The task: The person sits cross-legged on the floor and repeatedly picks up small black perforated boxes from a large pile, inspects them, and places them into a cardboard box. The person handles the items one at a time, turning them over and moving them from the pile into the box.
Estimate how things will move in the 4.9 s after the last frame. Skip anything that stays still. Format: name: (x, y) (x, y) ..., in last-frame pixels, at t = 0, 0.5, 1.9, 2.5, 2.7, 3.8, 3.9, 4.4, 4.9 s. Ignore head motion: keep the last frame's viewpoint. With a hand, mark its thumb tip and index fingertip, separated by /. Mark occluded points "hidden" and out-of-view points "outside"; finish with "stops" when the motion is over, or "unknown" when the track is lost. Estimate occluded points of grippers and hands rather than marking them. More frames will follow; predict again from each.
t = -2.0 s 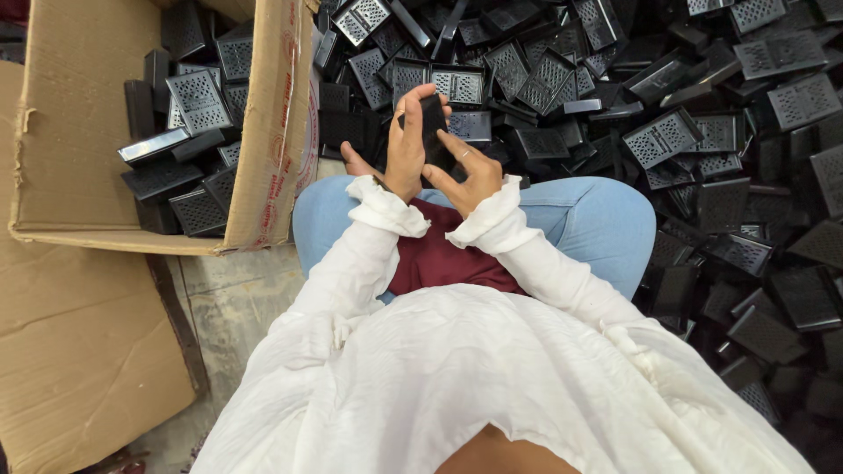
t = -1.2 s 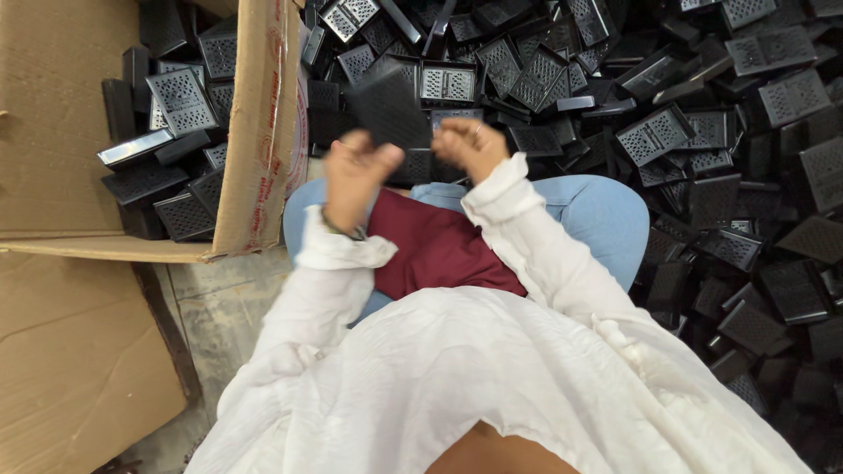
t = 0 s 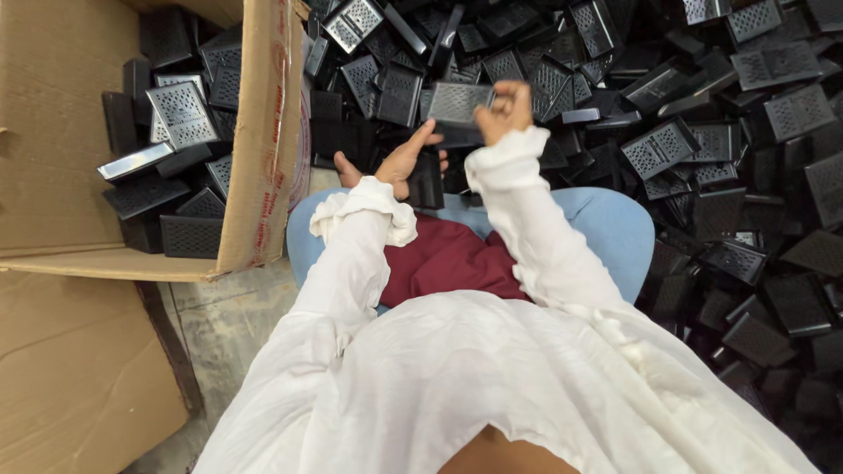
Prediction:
black perforated plastic box: (425, 178) (427, 147) (210, 99) (181, 68) stops
black perforated plastic box: hidden hidden hidden (418, 148) (409, 140) (435, 145) (435, 146) (418, 153) (163, 48)
left hand: (428, 125)/(437, 139) (380, 117)/(413, 111) (107, 107)/(176, 52) (404, 107)/(415, 105) (385, 109)/(395, 105) (389, 108)/(430, 105) (393, 116)/(429, 110) (411, 127)/(414, 107) (196, 92)/(242, 67)
right hand: (477, 111)/(496, 87) (433, 160)/(448, 123) (496, 114)/(499, 99) (460, 159)/(464, 145) (521, 144)/(522, 126) (431, 179)/(438, 142) (431, 180)/(438, 140) (448, 164)/(444, 149) (496, 123)/(492, 107)

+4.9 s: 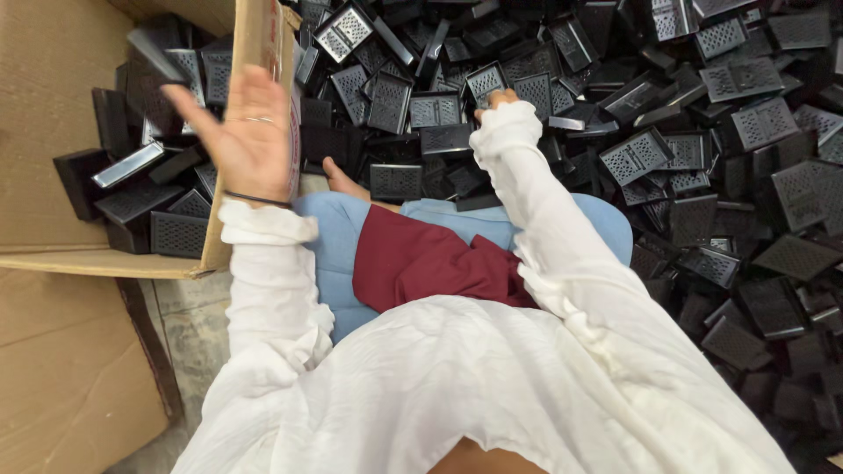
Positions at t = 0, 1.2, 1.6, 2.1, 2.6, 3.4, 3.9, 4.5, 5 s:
black perforated plastic box: (158, 55) (146, 122) stops
black perforated plastic box: (486, 87) (450, 141) (422, 133) (416, 144) (405, 155) (282, 129) (172, 105) stops
black perforated plastic box: hidden hidden hidden hidden hidden (507, 113) (418, 165) (378, 162) (385, 169)
left hand: (189, 97)/(235, 75) (428, 138)/(433, 138) (369, 119)/(407, 118) (392, 121)/(408, 113) (404, 140)/(404, 112) (393, 128)/(406, 130) (396, 129)/(425, 120) (359, 130)/(352, 113) (376, 139)/(375, 127)
right hand: (482, 134)/(478, 119) (470, 138)/(476, 115) (416, 162)/(434, 131) (405, 175)/(419, 143) (428, 163)/(426, 149) (526, 122)/(533, 104) (431, 167)/(428, 151) (533, 104)/(546, 81) (600, 120)/(594, 100)

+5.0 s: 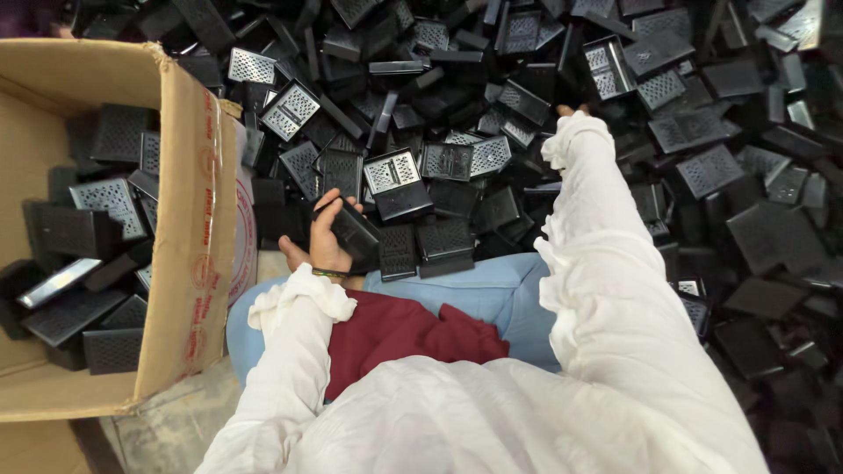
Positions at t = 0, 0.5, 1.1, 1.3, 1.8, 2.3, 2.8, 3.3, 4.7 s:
black perforated plastic box: (350, 228) (364, 227) (375, 216) (369, 220) (372, 221) (347, 239) (249, 225) (131, 209) (131, 209)
black perforated plastic box: hidden hidden hidden hidden hidden hidden hidden (422, 216) (381, 241)
left hand: (336, 203)/(335, 190) (348, 195)/(352, 190) (371, 200)/(382, 183) (303, 197)/(354, 171) (358, 205)/(363, 176) (347, 238)/(333, 191) (92, 178)/outside (406, 201)/(408, 177) (324, 197)/(373, 180)
right hand: (557, 164)/(550, 144) (517, 190)/(509, 170) (382, 258)/(393, 218) (379, 248)/(393, 208) (371, 268)/(382, 222) (381, 253)/(380, 228) (488, 197)/(484, 168) (430, 210)/(441, 206) (379, 258)/(388, 224)

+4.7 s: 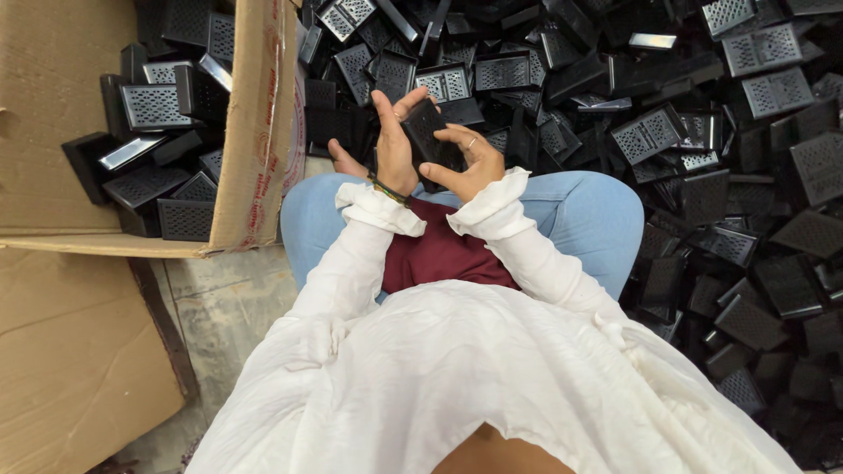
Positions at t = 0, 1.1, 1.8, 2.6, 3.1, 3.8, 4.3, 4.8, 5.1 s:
black perforated plastic box: (432, 142) (196, 66) (201, 45) stops
black perforated plastic box: hidden hidden (517, 142) (451, 145) (440, 140) (153, 66) hidden hidden hidden
black perforated plastic box: hidden hidden hidden hidden hidden hidden (414, 154) (411, 160) (451, 135)
left hand: (377, 99)/(425, 90) (243, 69)/(284, 70) (436, 134)/(430, 112) (396, 106)/(442, 104) (439, 125)/(438, 97) (216, 81)/(246, 66) (402, 121)/(400, 106) (406, 123)/(401, 113) (450, 125)/(448, 132)
right hand: (424, 168)/(437, 134) (543, 143)/(552, 136) (505, 194)/(531, 175) (452, 172)/(461, 137) (435, 172)/(447, 134) (477, 158)/(492, 146) (489, 141)/(499, 129) (548, 102)/(556, 88) (476, 132)/(475, 110)

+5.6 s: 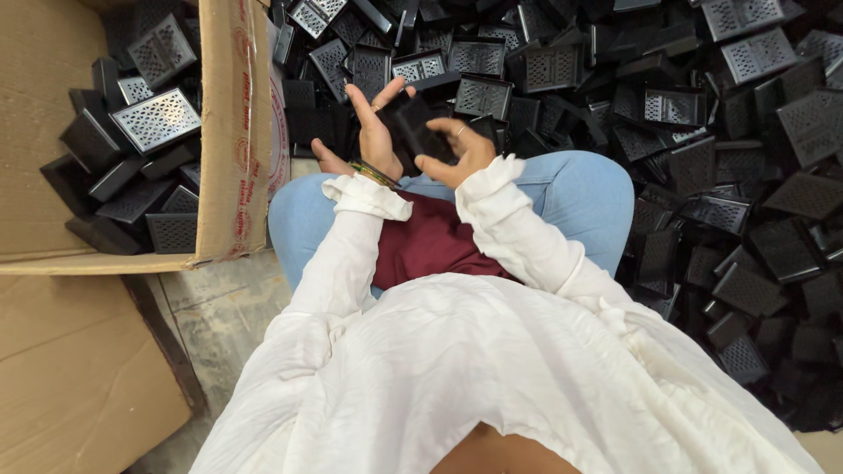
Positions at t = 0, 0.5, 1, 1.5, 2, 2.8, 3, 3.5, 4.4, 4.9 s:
black perforated plastic box: (416, 129) (419, 129) (385, 147) (185, 103) stops
black perforated plastic box: hidden hidden (551, 69) (554, 66) (426, 209) (402, 154) (401, 157) (401, 152) (398, 150) (406, 154)
left hand: (353, 92)/(405, 82) (427, 117)/(417, 89) (367, 124)/(367, 91) (364, 112)/(368, 102) (436, 171)/(454, 173) (386, 119)/(386, 113) (385, 121)/(384, 116) (389, 116)/(387, 113) (386, 113)/(379, 103) (397, 117)/(397, 117)
right hand: (422, 160)/(432, 123) (422, 167)/(430, 130) (438, 160)/(435, 142) (528, 115)/(533, 103) (448, 174)/(447, 157) (480, 82)/(509, 47) (527, 113)/(556, 82) (466, 148)/(483, 106) (509, 95)/(518, 78) (472, 93)/(473, 86)

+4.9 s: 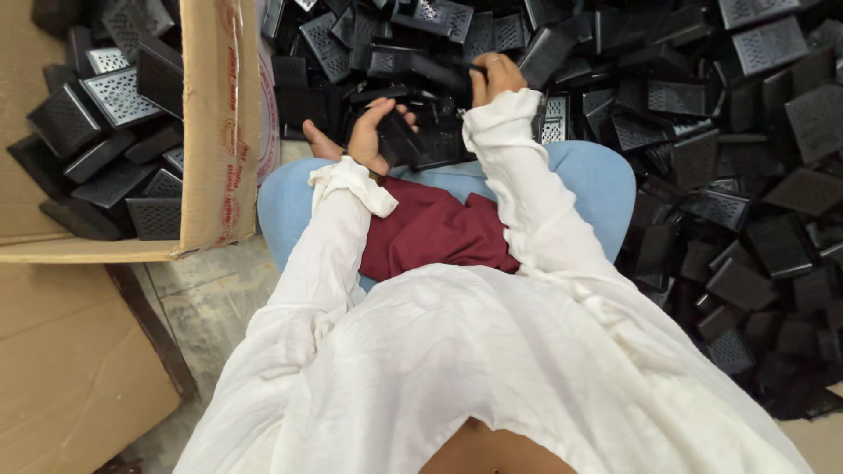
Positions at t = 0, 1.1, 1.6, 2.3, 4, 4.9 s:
black perforated plastic box: (399, 136) (407, 114) (395, 141) (135, 70) hidden hidden
black perforated plastic box: hidden hidden hidden (435, 142) (370, 119) (387, 104)
left hand: (390, 96)/(390, 95) (387, 89)/(396, 63) (395, 125)/(391, 85) (187, 76)/(250, 51) (322, 100)/(348, 84) (359, 59)/(365, 59)
right hand: (469, 73)/(471, 64) (402, 150)/(412, 109) (426, 153)/(424, 135) (454, 133)/(453, 113) unknown

